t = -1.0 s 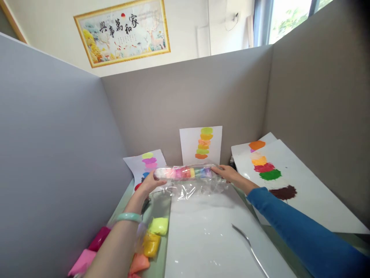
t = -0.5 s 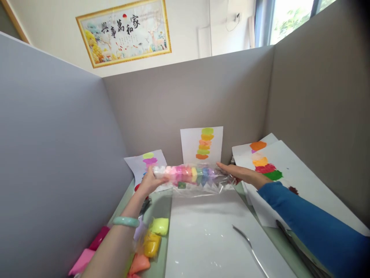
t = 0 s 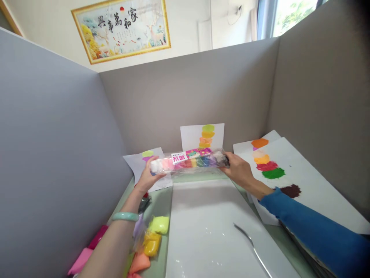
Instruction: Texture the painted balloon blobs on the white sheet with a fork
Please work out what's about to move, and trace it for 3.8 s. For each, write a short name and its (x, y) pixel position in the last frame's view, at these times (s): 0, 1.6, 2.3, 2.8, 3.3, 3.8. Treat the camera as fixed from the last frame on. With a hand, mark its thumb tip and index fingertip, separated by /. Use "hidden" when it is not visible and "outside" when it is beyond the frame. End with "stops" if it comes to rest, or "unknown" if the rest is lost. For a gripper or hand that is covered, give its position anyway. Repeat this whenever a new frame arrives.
clear plastic pack of colored clay with pink label: (190, 162) (172, 175) stops
white sheet with orange, lime, blue, lilac, yellow and magenta balloons: hidden (179, 54) (225, 189) (227, 253) (229, 258) (208, 207)
left hand: (165, 172)/(156, 157) (193, 205)/(195, 192) (148, 170)/(145, 165) (196, 204)/(195, 201) (201, 207)/(196, 198) (182, 188)/(183, 187)
right hand: (219, 165)/(221, 155) (207, 61)/(205, 67) (235, 127)/(234, 130) (240, 175)/(245, 176) (256, 204)/(253, 205) (236, 157)/(234, 155)

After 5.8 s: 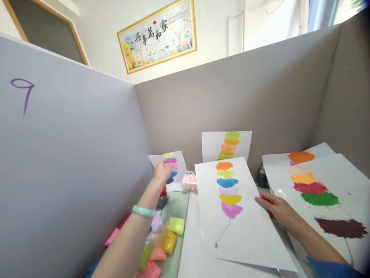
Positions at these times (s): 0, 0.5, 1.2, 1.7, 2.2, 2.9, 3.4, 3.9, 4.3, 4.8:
white sheet with orange, lime, blue, lilac, yellow and magenta balloons: (232, 210) (231, 215) (246, 221) (246, 221) (246, 221) (246, 221) (226, 217) (222, 242) stops
white sheet with lime, purple, pink, blue and black blobs: (171, 169) (169, 168) (198, 222) (205, 254) (209, 221) (200, 213) (191, 206) (189, 203) stops
left hand: (171, 165)/(169, 162) (163, 152)/(162, 152) (188, 248)/(193, 253) outside (197, 205)/(197, 210) (195, 197)/(198, 194) (188, 186)/(188, 186) (181, 185)/(179, 184) (181, 184)/(179, 184) (188, 177)/(188, 170)
right hand: (254, 199)/(258, 205) (253, 206)/(265, 214) (262, 193)/(261, 196) (221, 226)/(213, 225) (231, 208)/(221, 221) (232, 223)/(228, 211) (223, 209)/(222, 193) (242, 201)/(241, 200) (227, 193)/(224, 184) (202, 188)/(202, 187)

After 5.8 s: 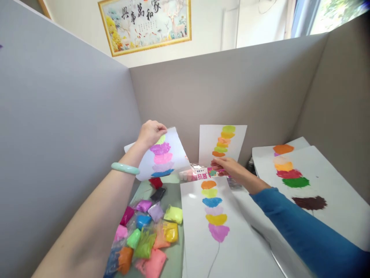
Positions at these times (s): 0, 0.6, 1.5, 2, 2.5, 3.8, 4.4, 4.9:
white sheet with lime, purple, pink, blue and black blobs: (161, 157) (157, 148) (162, 146) (164, 148) stops
left hand: (164, 131)/(166, 132) (167, 124)/(168, 125) (172, 121)/(172, 122) (172, 125)/(171, 124) (176, 125)/(169, 123) (176, 124)/(173, 126) (175, 150)/(176, 150) (180, 176)/(176, 172)
right hand: (213, 159)/(211, 164) (248, 188)/(243, 193) (253, 195)/(246, 202) (251, 196)/(245, 203) (249, 196)/(246, 206) (246, 199)/(246, 208) (247, 201)/(244, 208) (247, 203)/(244, 207)

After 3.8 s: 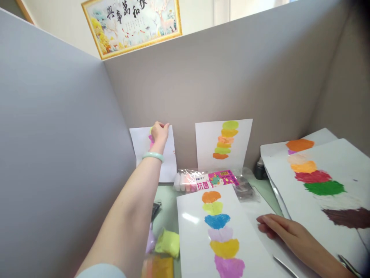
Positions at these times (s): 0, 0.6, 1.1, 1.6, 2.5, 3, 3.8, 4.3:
left hand: (168, 125)/(164, 127) (168, 156)/(170, 155) (176, 186)/(171, 182) (177, 179)/(176, 183) (180, 175)/(181, 178) (183, 172)/(180, 177) (190, 189)/(179, 175) (187, 187)/(179, 177)

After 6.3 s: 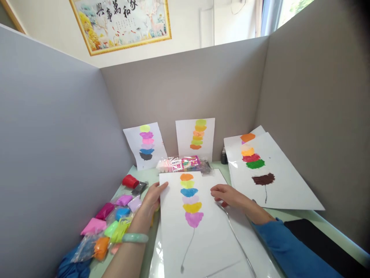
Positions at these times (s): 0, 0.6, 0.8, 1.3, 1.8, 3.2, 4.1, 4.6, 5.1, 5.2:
white sheet with orange, lime, blue, lilac, yellow and magenta balloons: (194, 220) (198, 206) (196, 202) (194, 194) (192, 187) (193, 188) (195, 191) (193, 189) stops
left hand: (169, 183)/(167, 181) (172, 180)/(173, 179) (177, 184)/(177, 183) (178, 183)/(178, 183) (175, 182)/(175, 181) (175, 182)/(176, 182) (170, 181)/(173, 190) (165, 181)/(168, 189) stops
right hand: (212, 193)/(212, 194) (214, 186)/(224, 191) (215, 183)/(222, 189) (214, 184)/(219, 189) (212, 187)/(221, 192) (213, 182)/(221, 189) (216, 182)/(216, 186) unknown

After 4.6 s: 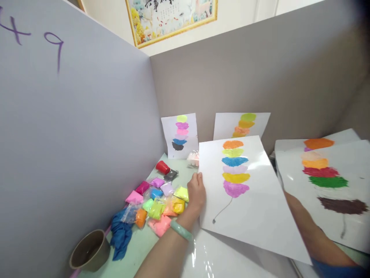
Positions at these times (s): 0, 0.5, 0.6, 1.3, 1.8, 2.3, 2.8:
white sheet with orange, lime, blue, lilac, yellow and magenta balloons: (238, 189) (233, 187) (234, 188) (233, 194) (257, 174) (236, 182) (225, 217)
left hand: (198, 174)/(201, 182) (200, 173)/(200, 182) (200, 173)/(200, 182) (203, 181)/(201, 175) (255, 194)/(237, 166) (203, 159)/(193, 155) (198, 189)/(199, 175)

